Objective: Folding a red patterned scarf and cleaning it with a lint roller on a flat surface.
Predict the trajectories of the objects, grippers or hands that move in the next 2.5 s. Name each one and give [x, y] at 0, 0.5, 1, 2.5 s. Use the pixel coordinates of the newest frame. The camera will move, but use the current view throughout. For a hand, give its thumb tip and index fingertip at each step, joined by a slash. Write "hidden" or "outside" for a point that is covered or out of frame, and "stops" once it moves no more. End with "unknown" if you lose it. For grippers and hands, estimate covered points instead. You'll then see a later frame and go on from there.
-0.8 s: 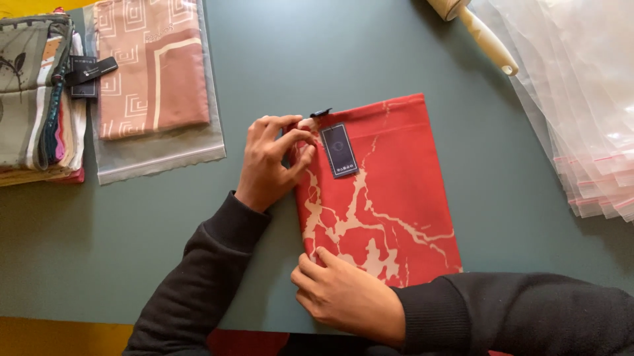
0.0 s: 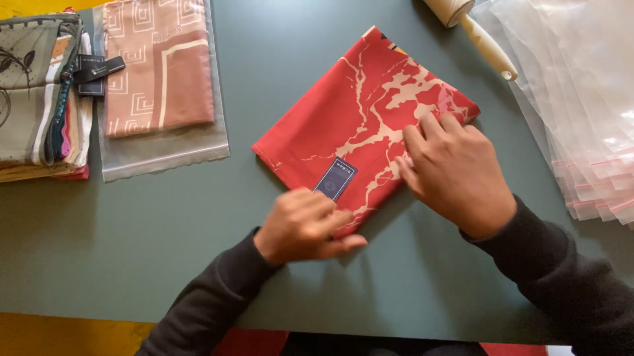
red patterned folded scarf: [367, 133] [370, 130] [362, 139] [360, 165]
left hand: [367, 243]/[342, 223] [292, 162]/[292, 155] [300, 178]/[310, 169] [341, 208]/[332, 154]
right hand: [402, 153]/[422, 154] [384, 165]/[392, 91] [403, 134]/[421, 56] [476, 84]/[491, 61]

